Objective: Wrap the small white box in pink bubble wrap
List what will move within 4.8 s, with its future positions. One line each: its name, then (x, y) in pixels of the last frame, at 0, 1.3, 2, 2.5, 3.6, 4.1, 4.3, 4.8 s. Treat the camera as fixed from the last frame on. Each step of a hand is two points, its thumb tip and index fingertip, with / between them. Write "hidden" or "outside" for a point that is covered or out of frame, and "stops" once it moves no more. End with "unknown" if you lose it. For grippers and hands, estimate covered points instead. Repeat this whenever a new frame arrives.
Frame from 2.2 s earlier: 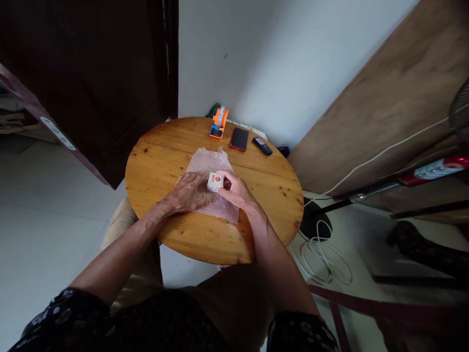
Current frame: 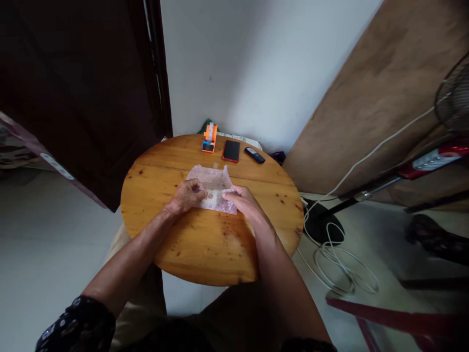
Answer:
left hand: (207, 193)/(200, 194) (205, 190)/(204, 187) (181, 192)/(176, 184) (189, 192)/(186, 194) (204, 196)/(206, 198) (206, 197)/(207, 201) (207, 197)/(207, 200) (209, 197)/(212, 197)
right hand: (220, 195)/(224, 198) (205, 200)/(203, 198) (203, 200)/(197, 197) (201, 200)/(199, 199) (231, 185)/(231, 177) unknown

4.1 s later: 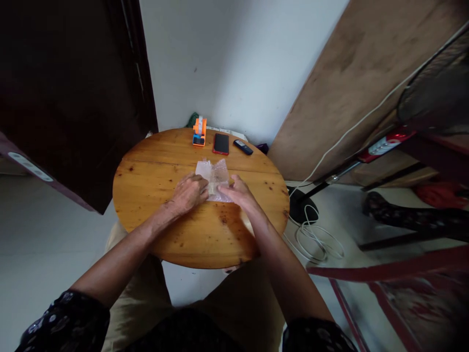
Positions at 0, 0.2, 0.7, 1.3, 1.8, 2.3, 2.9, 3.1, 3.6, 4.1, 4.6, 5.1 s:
left hand: (205, 189)/(206, 193) (206, 189)/(206, 192) (207, 189)/(210, 189) (206, 190)/(215, 184) (206, 190)/(214, 180) (205, 191)/(209, 169) (204, 189)/(207, 178) (204, 188)/(208, 176) (205, 190)/(212, 181) (205, 190)/(213, 182) (203, 191)/(213, 184) (202, 188)/(204, 182)

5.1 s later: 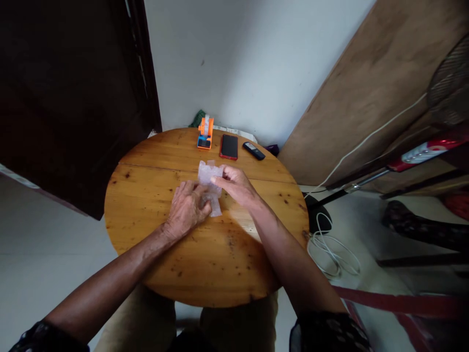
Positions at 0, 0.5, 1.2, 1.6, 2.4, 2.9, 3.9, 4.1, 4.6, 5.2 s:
small white box: (212, 203) (210, 208) (206, 214) (209, 210) (211, 208) (210, 204) (212, 202) (210, 202) stops
pink bubble wrap sheet: (210, 189) (210, 202) (207, 211) (211, 201) (212, 202) (211, 200) (211, 199) (210, 200) stops
left hand: (205, 200)/(207, 193) (204, 201)/(205, 187) (204, 215)/(207, 200) (208, 197)/(208, 198) (210, 187)/(206, 193) (209, 187)/(208, 190) (213, 199)/(210, 181) (212, 199)/(208, 179) (209, 195)/(208, 184) (208, 194)/(207, 187)
right hand: (211, 179)/(213, 178) (215, 202)/(211, 201) (218, 215)/(204, 211) (214, 196)/(213, 196) (214, 184)/(212, 188) (214, 199)/(211, 188) (216, 182)/(214, 186) (215, 184)/(213, 188) (214, 190)/(209, 191) (215, 195)/(207, 197)

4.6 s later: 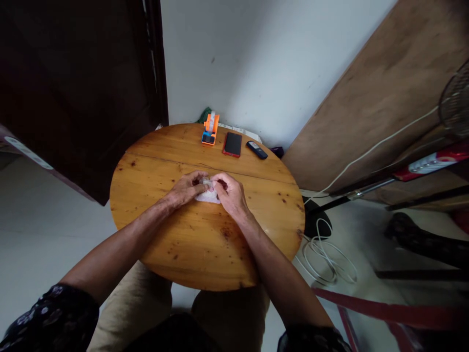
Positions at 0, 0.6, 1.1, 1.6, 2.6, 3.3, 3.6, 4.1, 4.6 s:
left hand: (210, 187)/(209, 178) (209, 187)/(208, 180) (206, 185)/(207, 178) (207, 185)/(207, 178) (201, 179)/(199, 169) (198, 176)/(195, 169) (195, 176)/(194, 173) (200, 179)/(197, 176) (206, 185)/(205, 176)
right hand: (214, 183)/(210, 184) (215, 188)/(208, 190) (217, 192)/(205, 191) (214, 194)/(204, 195) (215, 195)/(217, 169) (217, 193)/(217, 171) (226, 181)/(227, 182) (223, 182)/(224, 184) (212, 196)/(211, 191)

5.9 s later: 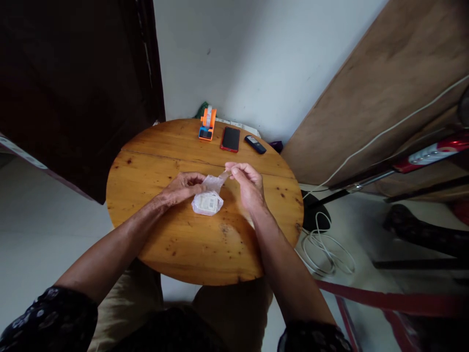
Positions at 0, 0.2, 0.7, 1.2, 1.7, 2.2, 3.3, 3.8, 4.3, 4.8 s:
small white box: (207, 203) (207, 203) (209, 204) (205, 207) (209, 204) (204, 198) (203, 194) stops
pink bubble wrap sheet: (209, 196) (208, 194) (211, 190) (210, 193) (214, 186) (212, 184) (207, 185) (206, 184) (197, 194) (200, 190)
left hand: (209, 188)/(208, 186) (208, 185)/(204, 187) (209, 184)/(201, 181) (207, 185)/(208, 177) (199, 176)/(200, 170) (203, 183)/(200, 178) (185, 177)/(193, 167) (196, 177)/(198, 170) (193, 262)/(192, 262) (184, 196)/(190, 185)
right hand: (232, 168)/(229, 170) (227, 174)/(225, 166) (221, 174)/(223, 169) (226, 171)/(230, 171) (232, 171)/(233, 177) (232, 170)/(232, 177) (236, 175)/(235, 166) stops

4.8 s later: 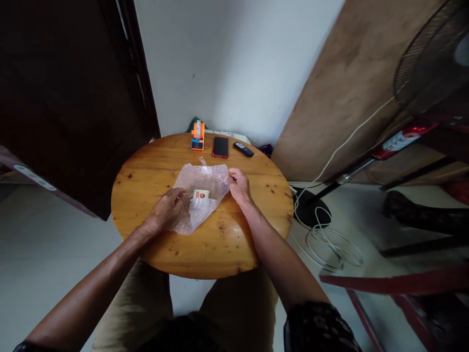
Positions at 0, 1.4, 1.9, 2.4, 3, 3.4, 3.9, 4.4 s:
small white box: (201, 198) (247, 190) (250, 190) (250, 190) (250, 190) (250, 190) (249, 189) (166, 195)
left hand: (182, 202)/(187, 191) (202, 231)/(205, 197) (207, 228)/(205, 194) (198, 209)/(195, 186) (196, 215)/(197, 194) (210, 224)/(211, 203) (205, 225)/(211, 205) (206, 223)/(211, 209)
right hand: (226, 177)/(225, 171) (248, 195)/(248, 180) (207, 195)/(202, 187) (207, 194)/(210, 184) (213, 191)/(212, 185) (215, 189)/(213, 181) (248, 195)/(250, 186) (170, 200)/(173, 195)

